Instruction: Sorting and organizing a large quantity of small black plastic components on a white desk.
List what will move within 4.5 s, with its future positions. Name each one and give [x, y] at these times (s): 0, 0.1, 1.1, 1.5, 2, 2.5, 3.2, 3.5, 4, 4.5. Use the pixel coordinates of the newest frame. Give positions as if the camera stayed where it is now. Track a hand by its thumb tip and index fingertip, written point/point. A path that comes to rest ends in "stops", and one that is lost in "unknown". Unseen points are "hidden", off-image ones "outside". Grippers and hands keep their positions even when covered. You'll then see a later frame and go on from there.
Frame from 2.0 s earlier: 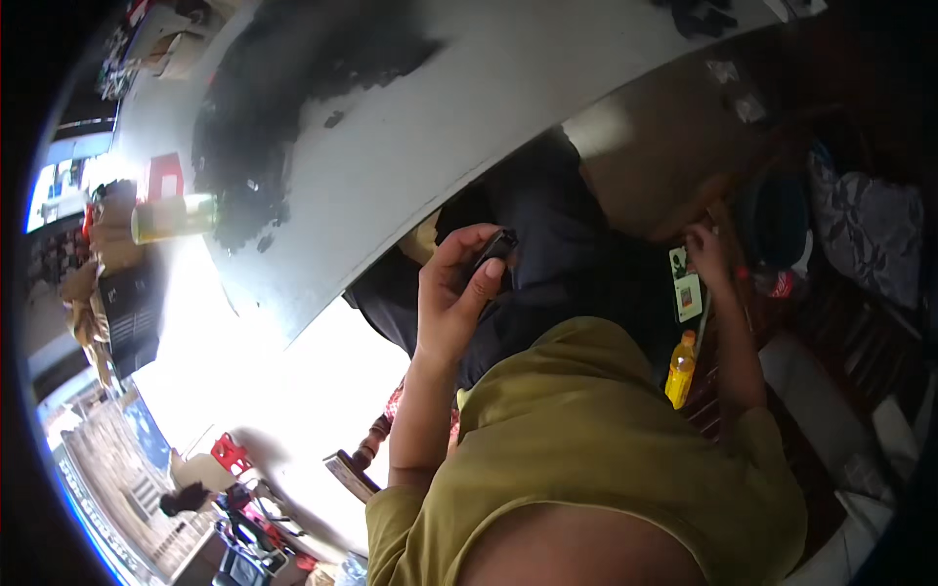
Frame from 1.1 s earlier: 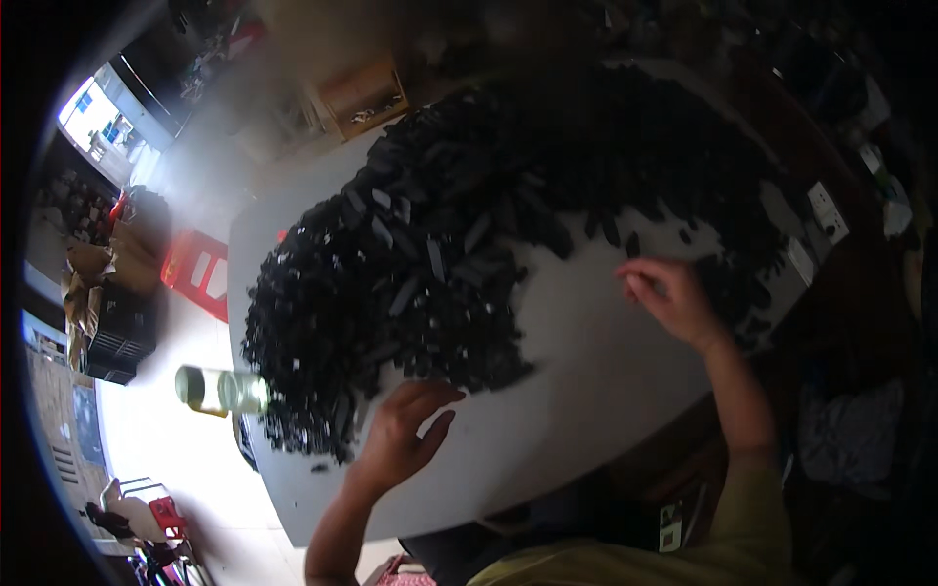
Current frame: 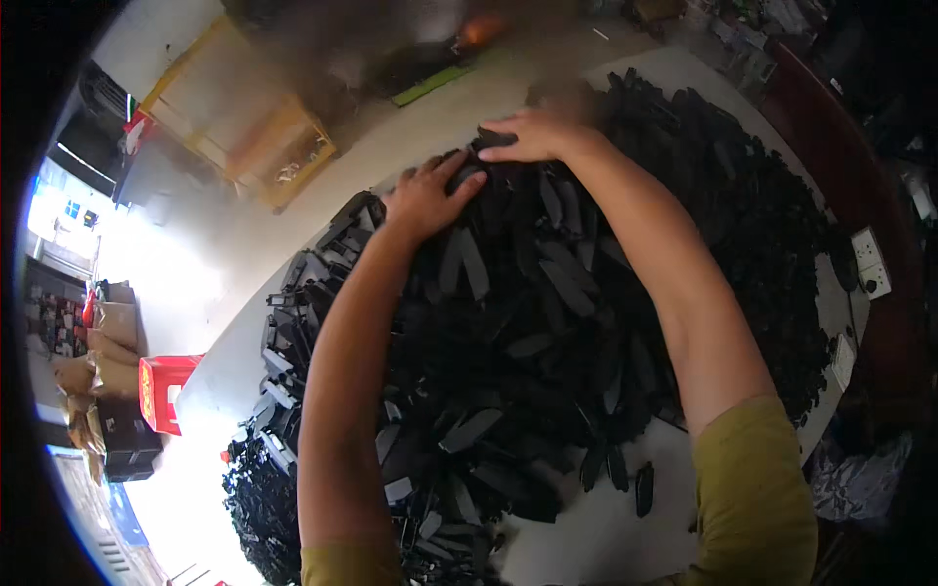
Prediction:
heap of long black plastic shells: [513, 278] [508, 289] [406, 413] [437, 447] [463, 421] [505, 409] [502, 405] [513, 391] [516, 403] outside
left hand: [477, 180]/[458, 150] [485, 193]/[465, 160] [319, 276]/[316, 250] [360, 353]/[347, 320] [364, 393]/[350, 355] [361, 377]/[350, 340] [353, 389]/[342, 355] [352, 393]/[341, 355] [356, 364]/[339, 324] outside
right hand: [479, 161]/[487, 121] [488, 171]/[493, 130] [315, 277]/[323, 237] [363, 346]/[363, 304] [495, 108]/[498, 79] [614, 152]/[621, 129] [548, 109]/[549, 86] [624, 99]/[636, 86] [671, 143]/[688, 134] [600, 532]/[574, 480]

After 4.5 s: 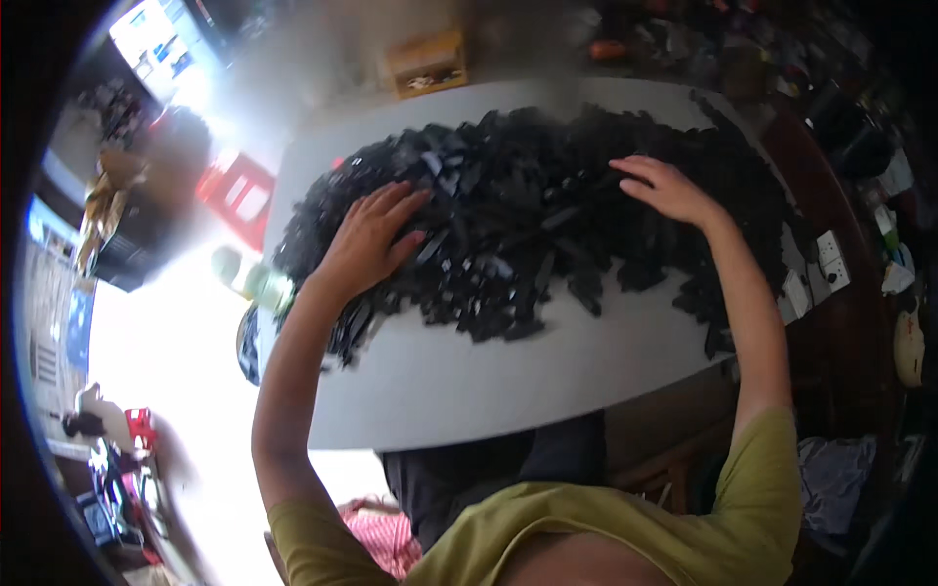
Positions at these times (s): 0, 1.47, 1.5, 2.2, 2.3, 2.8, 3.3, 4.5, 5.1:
heap of long black plastic shells: [528, 190] [525, 246] stops
long black plastic shell: hidden hidden hidden hidden hidden [528, 355] [414, 410] [445, 419] [446, 418]
small black plastic insert: hidden hidden hidden hidden hidden hidden hidden [513, 386] [538, 396]
left hand: [417, 236]/[423, 192] [498, 391]/[488, 348] [496, 391]/[485, 348] [492, 375]/[488, 342] [485, 367]/[482, 340] [493, 334]/[489, 319] [415, 408]/[426, 394] [445, 425]/[447, 408] [446, 425]/[445, 407]
right hand: [623, 185]/[612, 163] [555, 337]/[553, 306] [553, 341]/[550, 311] [550, 333]/[534, 318] [541, 342]/[531, 330] [528, 360]/[534, 350] [458, 362]/[467, 350] [505, 384]/[503, 376] [553, 377]/[535, 367]

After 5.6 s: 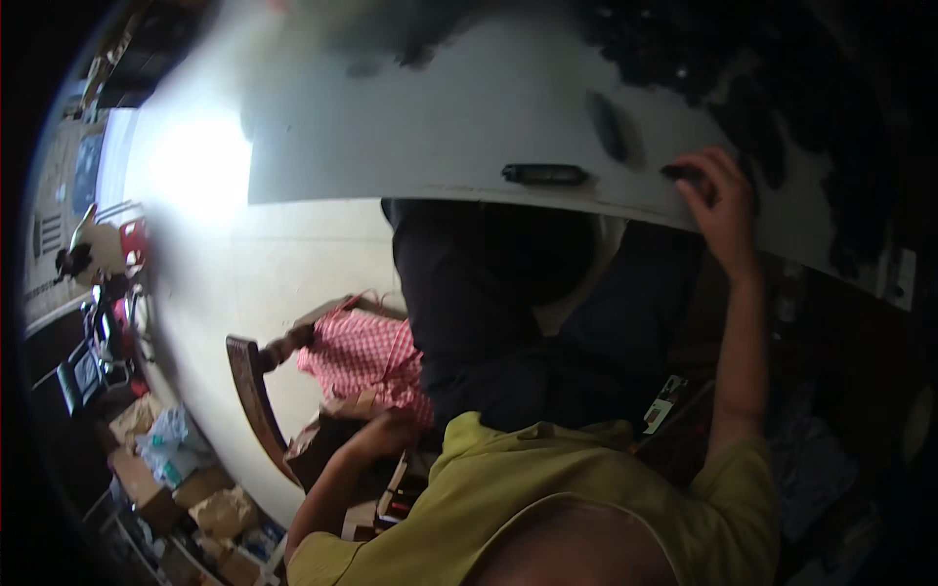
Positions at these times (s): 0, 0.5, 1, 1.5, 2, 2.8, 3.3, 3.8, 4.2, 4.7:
long black plastic shell: [545, 174] [545, 174] [545, 174] [545, 174] [533, 174] [542, 184] [557, 188] stops
long black plastic shell: [607, 126] [607, 126] [607, 126] [607, 126] [607, 126] [596, 130] [559, 162] stops
small black plastic insert: [676, 171] [669, 165] [667, 163] [658, 143] [554, 173] hidden hidden hidden hidden hidden
handful of small black plastic inserts: hidden hidden hidden hidden hidden hidden [448, 24] [424, 41] [534, 78] [535, 72]
left hand: [413, 433]/[418, 435] [413, 511]/[420, 516] [389, 498]/[395, 504] [363, 447]/[367, 451] [526, 187]/[527, 157] [525, 191]/[525, 167] [540, 199]/[545, 171] stops
right hand: [681, 182]/[680, 161] [681, 173]/[676, 148] [670, 153]/[677, 157] [655, 156]/[663, 148] [569, 180]/[565, 168] [606, 131]/[575, 115] [586, 121]/[587, 105] [424, 79]/[394, 60] [541, 82]/[521, 49] [570, 120]/[557, 104]

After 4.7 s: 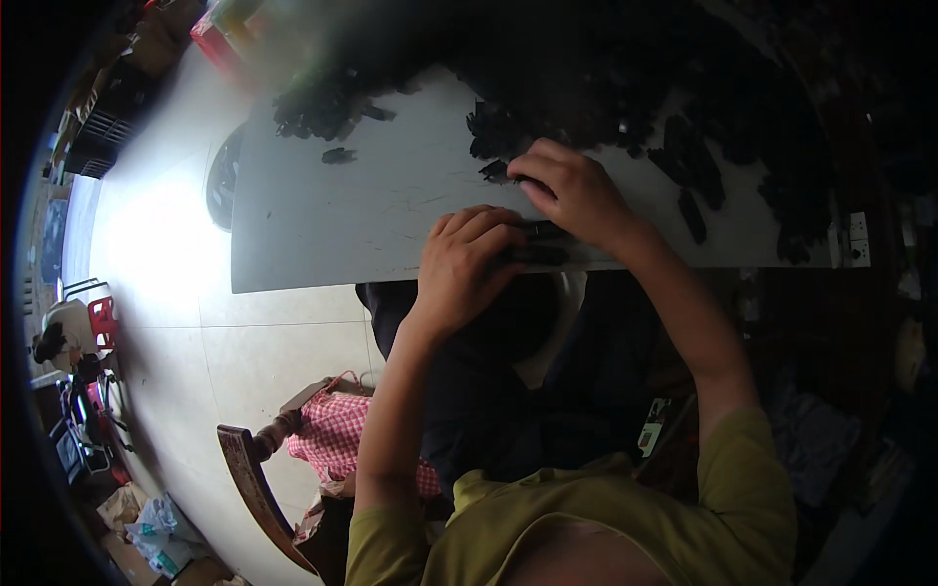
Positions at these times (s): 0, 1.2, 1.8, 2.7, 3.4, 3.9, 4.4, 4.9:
long black plastic shell: hidden hidden hidden [534, 157] [537, 184] [528, 220] stops
small black plastic insert: hidden hidden hidden hidden hidden [540, 147] [538, 186] [541, 212]
left hand: [515, 265]/[517, 241] [513, 264]/[514, 240] [517, 263]/[516, 240] [516, 264]/[512, 242] [516, 267]/[524, 234] [519, 266]/[520, 240] [518, 265]/[513, 202] [520, 264]/[514, 202]
right hand: [531, 186]/[518, 173] [545, 226]/[555, 220] [531, 183]/[528, 155] [536, 174]/[546, 159] [551, 178]/[530, 151] [546, 189]/[542, 169] [541, 190]/[537, 176] [546, 209]/[544, 203]

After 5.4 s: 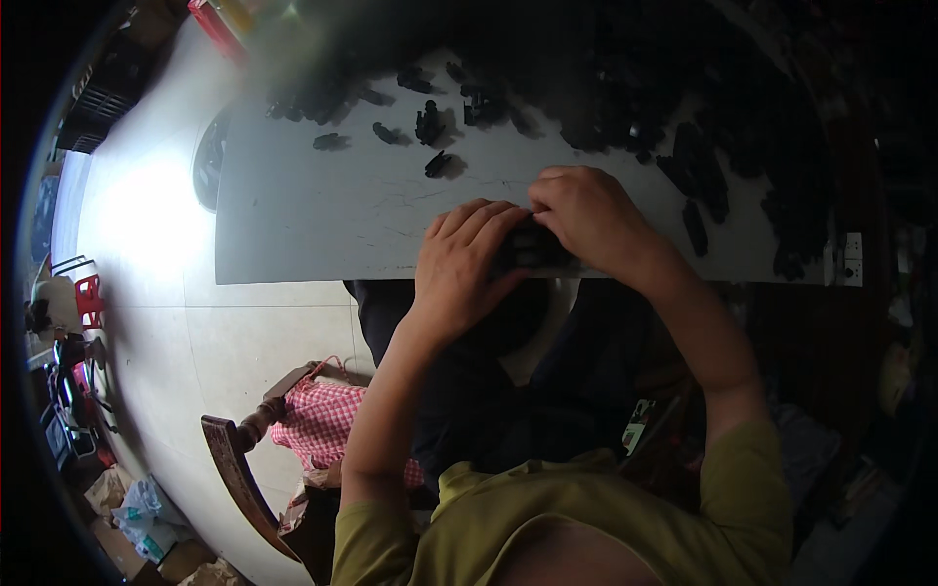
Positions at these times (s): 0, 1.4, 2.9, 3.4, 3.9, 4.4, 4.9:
right hand: [538, 214]/[540, 211] [513, 121]/[536, 112] [556, 213]/[554, 201] [540, 207]/[552, 198] [514, 67]/[526, 64] [516, 72]/[525, 63] [566, 180]/[560, 163]

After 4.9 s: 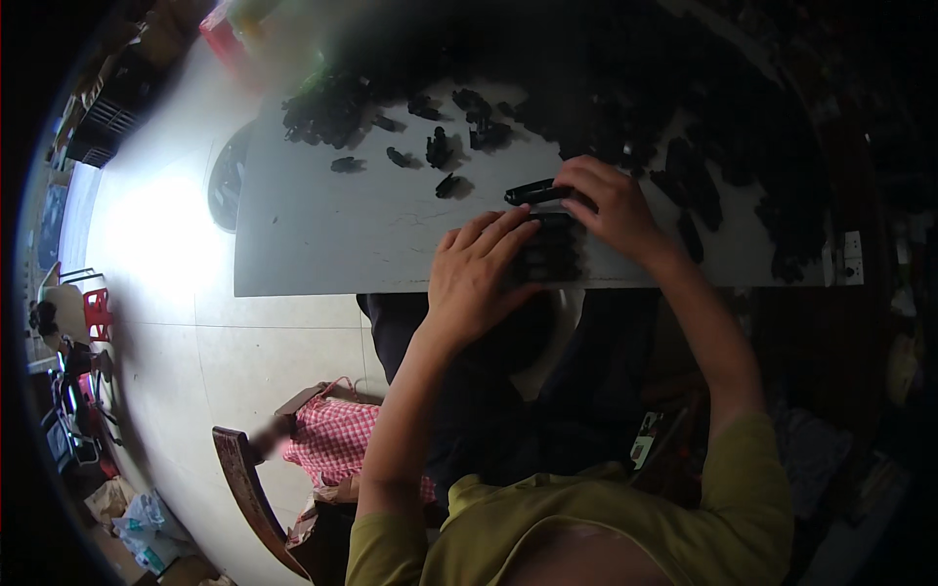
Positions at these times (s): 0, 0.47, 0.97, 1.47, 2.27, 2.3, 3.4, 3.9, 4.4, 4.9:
long black plastic shell: [544, 274] [543, 273] [545, 272] [546, 273] [548, 275] [548, 275] [571, 239] [577, 241] [579, 243] [580, 251]
long black plastic shell: [544, 256] [541, 256] [543, 254] [544, 256] [546, 258] [546, 258] [558, 237] hidden hidden hidden
long black plastic shell: [539, 221] [539, 218] [540, 218] [541, 219] [542, 221] [543, 221] [531, 242] hidden hidden hidden
small black plastic insert: hidden hidden [519, 133] [529, 149] [547, 199] [547, 200] hidden hidden hidden hidden
right hand: [567, 197]/[560, 181] [513, 129]/[510, 123] [516, 138]/[515, 126] [532, 149]/[529, 142] [555, 194]/[559, 188] [555, 194]/[559, 189] [580, 223]/[592, 233] [631, 178]/[634, 175] [613, 197]/[618, 192] [575, 208]/[574, 200]

